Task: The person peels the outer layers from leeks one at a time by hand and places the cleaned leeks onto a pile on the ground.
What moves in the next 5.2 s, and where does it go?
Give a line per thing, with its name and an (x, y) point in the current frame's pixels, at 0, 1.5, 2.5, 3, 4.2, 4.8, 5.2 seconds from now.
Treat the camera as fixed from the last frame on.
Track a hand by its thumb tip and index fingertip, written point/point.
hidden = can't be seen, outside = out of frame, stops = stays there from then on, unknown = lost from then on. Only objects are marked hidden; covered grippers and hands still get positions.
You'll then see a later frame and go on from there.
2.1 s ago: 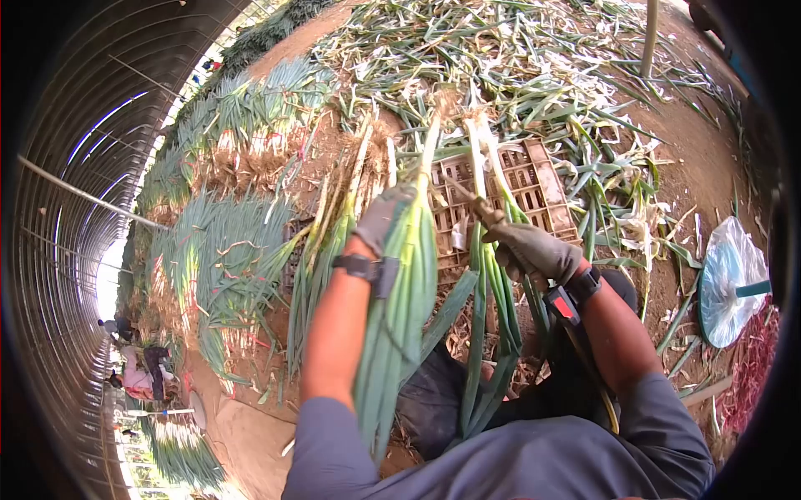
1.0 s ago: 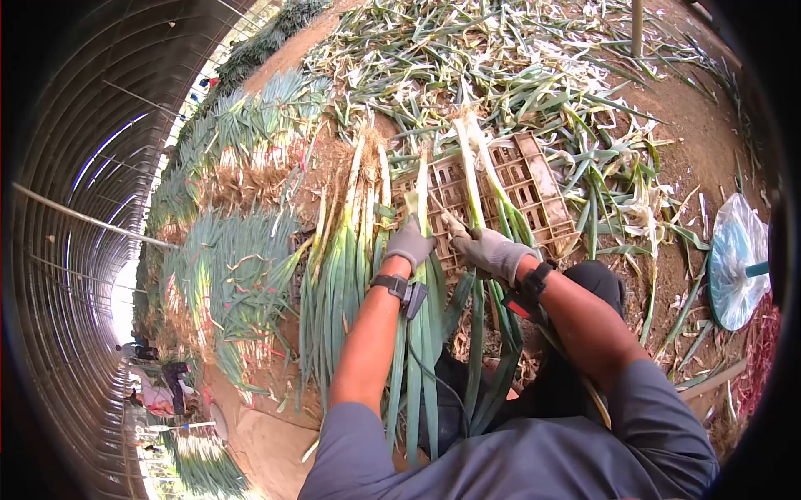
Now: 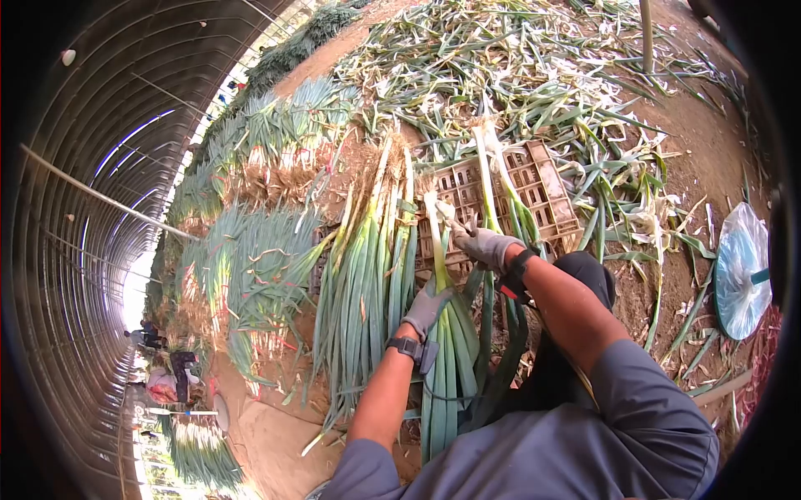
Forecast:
air nozzle gun with hose: (458, 230) (454, 224) (467, 232) (472, 212) (460, 221) (458, 221) (467, 218)
leek with broad leaves: (442, 275) (493, 208) (493, 208) (493, 208) hidden hidden hidden
long leek: hidden (364, 228) (437, 210) (445, 222) (437, 274) (441, 278) (452, 275)
left hand: (451, 290)/(447, 276) (363, 241)/(353, 231) (444, 214)/(429, 209) (453, 230)/(441, 215) (434, 280)/(444, 281) (436, 281)/(443, 292) (446, 280)/(451, 293)
right hand: (454, 229)/(462, 247) (461, 238)/(476, 254) (472, 244)/(487, 262) (474, 216)/(490, 243) (458, 228)/(467, 244) (453, 224)/(462, 241) (466, 225)/(482, 251)

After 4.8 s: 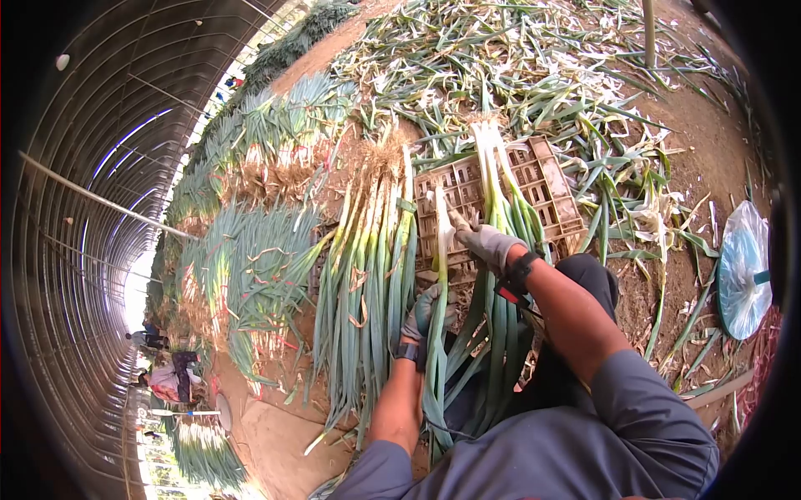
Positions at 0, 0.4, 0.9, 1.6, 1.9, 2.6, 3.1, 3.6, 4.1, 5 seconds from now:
air nozzle gun with hose: (459, 222) (468, 220) (465, 216) (498, 169) (527, 171) (465, 223) (461, 224) (470, 203) (481, 187) (477, 225)
long leek: (442, 282) (453, 279) (449, 277) (447, 164) (497, 181) (483, 201) (483, 201) hidden hidden hidden
long slender leek: hidden hidden hidden hidden hidden hidden (375, 229) (364, 174) (332, 100) (450, 216)
left hand: (437, 284)/(444, 295) (447, 283)/(452, 296) (444, 280)/(453, 290) (456, 165)/(437, 153) (509, 188)/(498, 181) (379, 248)/(370, 245) (393, 233)/(383, 235) (370, 175)/(371, 175) (339, 96)/(347, 103) (461, 224)/(449, 212)
right hand: (454, 225)/(463, 242) (468, 227)/(485, 254) (463, 227)/(476, 250) (510, 190)/(503, 205) (525, 179)/(527, 202) (473, 237)/(490, 257) (469, 239)/(485, 255) (474, 217)/(486, 235) (484, 202)/(489, 222) (479, 228)/(498, 254)

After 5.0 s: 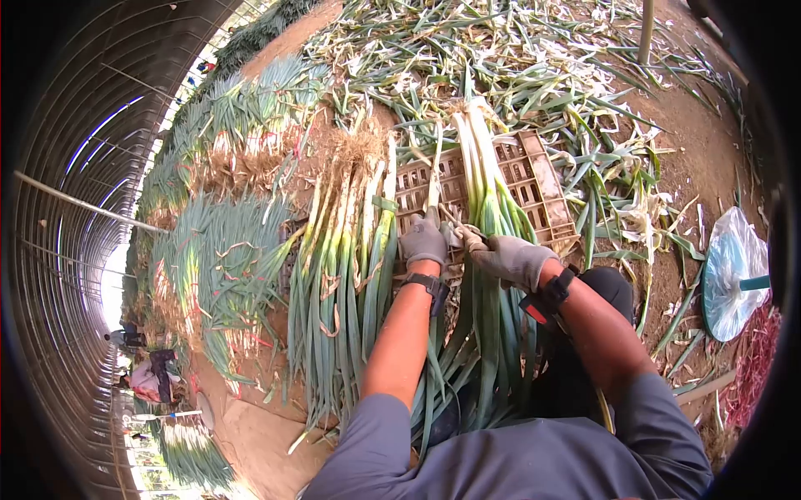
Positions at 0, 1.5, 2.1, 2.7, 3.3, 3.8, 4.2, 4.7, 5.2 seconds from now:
air nozzle gun with hose: (466, 236) (460, 226) (531, 180) (472, 228) (456, 229) (467, 216) (475, 236) (461, 253) (457, 246)
long slender leek: (432, 219) (421, 262) (412, 110) (478, 198) (478, 198) hidden hidden hidden hidden
long leek: hidden hidden hidden hidden (364, 238) (243, 134) (427, 215) (414, 224) (404, 213)
left hand: (444, 227)/(430, 212) (433, 265)/(408, 239) (428, 115)/(429, 112) (396, 251)/(393, 240) (372, 247)/(356, 241) (246, 142)/(258, 135) (426, 204)/(418, 191) (411, 234)/(409, 231) (407, 218)/(397, 209)
right hand: (468, 242)/(487, 267) (458, 234)/(472, 257) (528, 191)/(531, 218) (481, 246)/(493, 263) (461, 245)/(478, 264) (473, 230)/(484, 251) (482, 252)/(491, 269) (463, 264)/(485, 277) (461, 260)/(481, 271)

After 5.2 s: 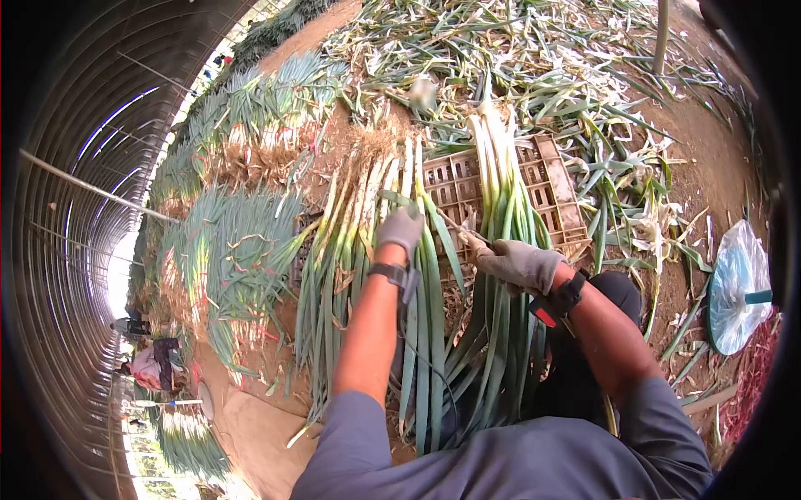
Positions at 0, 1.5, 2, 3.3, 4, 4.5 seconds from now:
air nozzle gun with hose: (473, 242) (466, 238) (470, 244) (474, 221) (492, 190) (470, 209)
long leek: (421, 210) (438, 263) (430, 280) (497, 199) hidden hidden
left hand: (423, 215)/(413, 206) (448, 295)/(431, 264) (443, 309)/(419, 281) (442, 233)/(431, 230) (401, 247)/(385, 235) (396, 230)/(399, 224)
right hand: (476, 256)/(495, 269) (459, 241)/(478, 264) (467, 256)/(488, 278) (478, 238)/(491, 252) (495, 206)/(482, 226) (483, 226)/(479, 246)

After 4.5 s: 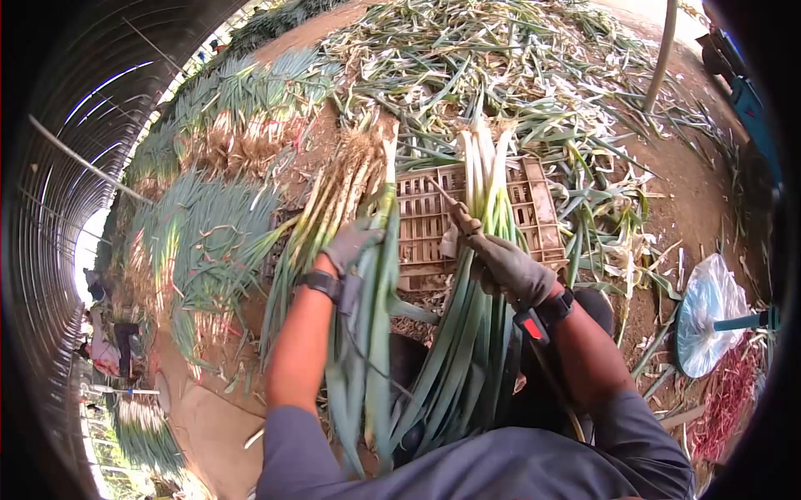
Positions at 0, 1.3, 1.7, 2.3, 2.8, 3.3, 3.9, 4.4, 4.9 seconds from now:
air nozzle gun with hose: (463, 219) (460, 252) (457, 251) (459, 228) (456, 229) (446, 217) (446, 217) (497, 230) (531, 199)
thick leek: (389, 206) (418, 215) (415, 216) (417, 215) (423, 222) (425, 256) (422, 258) (396, 182) (470, 191)
thin leek: (373, 219) (399, 214) (397, 213) (397, 213) (397, 213) (397, 213) (397, 213) hidden hidden
left hand: (382, 233)/(384, 227) (421, 233)/(410, 229) (417, 230)/(410, 206) (426, 230)/(413, 215) (431, 249)/(416, 224) (431, 289)/(420, 259) (429, 289)/(419, 278) (415, 196)/(399, 183) (492, 198)/(484, 189)
right hand: (475, 235)/(467, 255) (466, 267)/(480, 282) (464, 271)/(476, 281) (462, 244)/(470, 259) (459, 235)/(466, 249) (441, 218)/(458, 233) (441, 228)/(454, 243) (511, 254)/(506, 280) (537, 213)/(521, 231)

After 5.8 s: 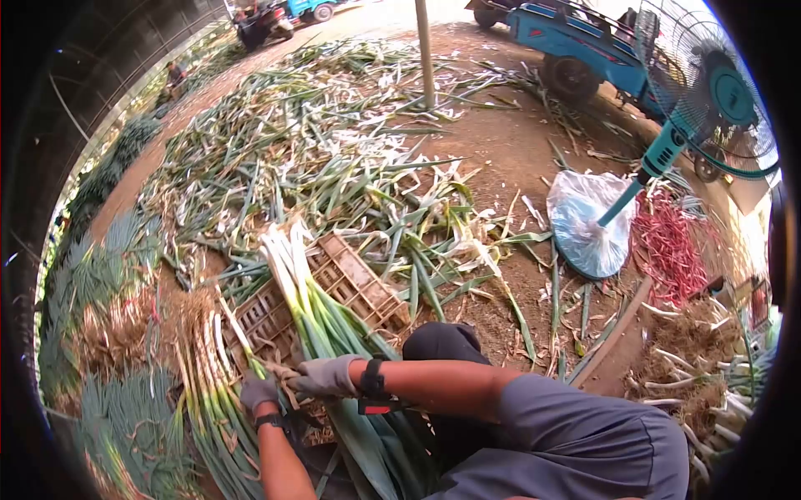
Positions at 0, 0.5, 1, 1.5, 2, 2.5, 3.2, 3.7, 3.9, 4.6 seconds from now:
air nozzle gun with hose: (283, 372) (275, 369) (272, 398) (275, 424) (253, 400) (250, 374) (267, 350) (262, 341) (300, 288) (252, 411)
thin leek: (257, 366) (246, 349) (251, 379) (277, 423) (273, 437) (246, 434) (282, 401) (227, 376) (239, 330) (242, 358)
left hand: (270, 375)/(255, 378) (257, 364)/(242, 360) (261, 395)/(252, 388) (288, 434)/(282, 426) (289, 449)/(277, 439) (256, 450)/(243, 428) (299, 417)/(288, 405) (238, 388)/(225, 364) (251, 333)/(232, 312) (229, 416)/(221, 413)
right hand: (287, 383)/(308, 390) (283, 383)/(295, 388) (280, 414)/(298, 416) (273, 433)/(304, 428) (252, 410)/(282, 411) (259, 390)/(283, 390) (262, 359)/(289, 352) (273, 350)/(300, 359) (307, 294)/(314, 309) (266, 422)/(294, 428)

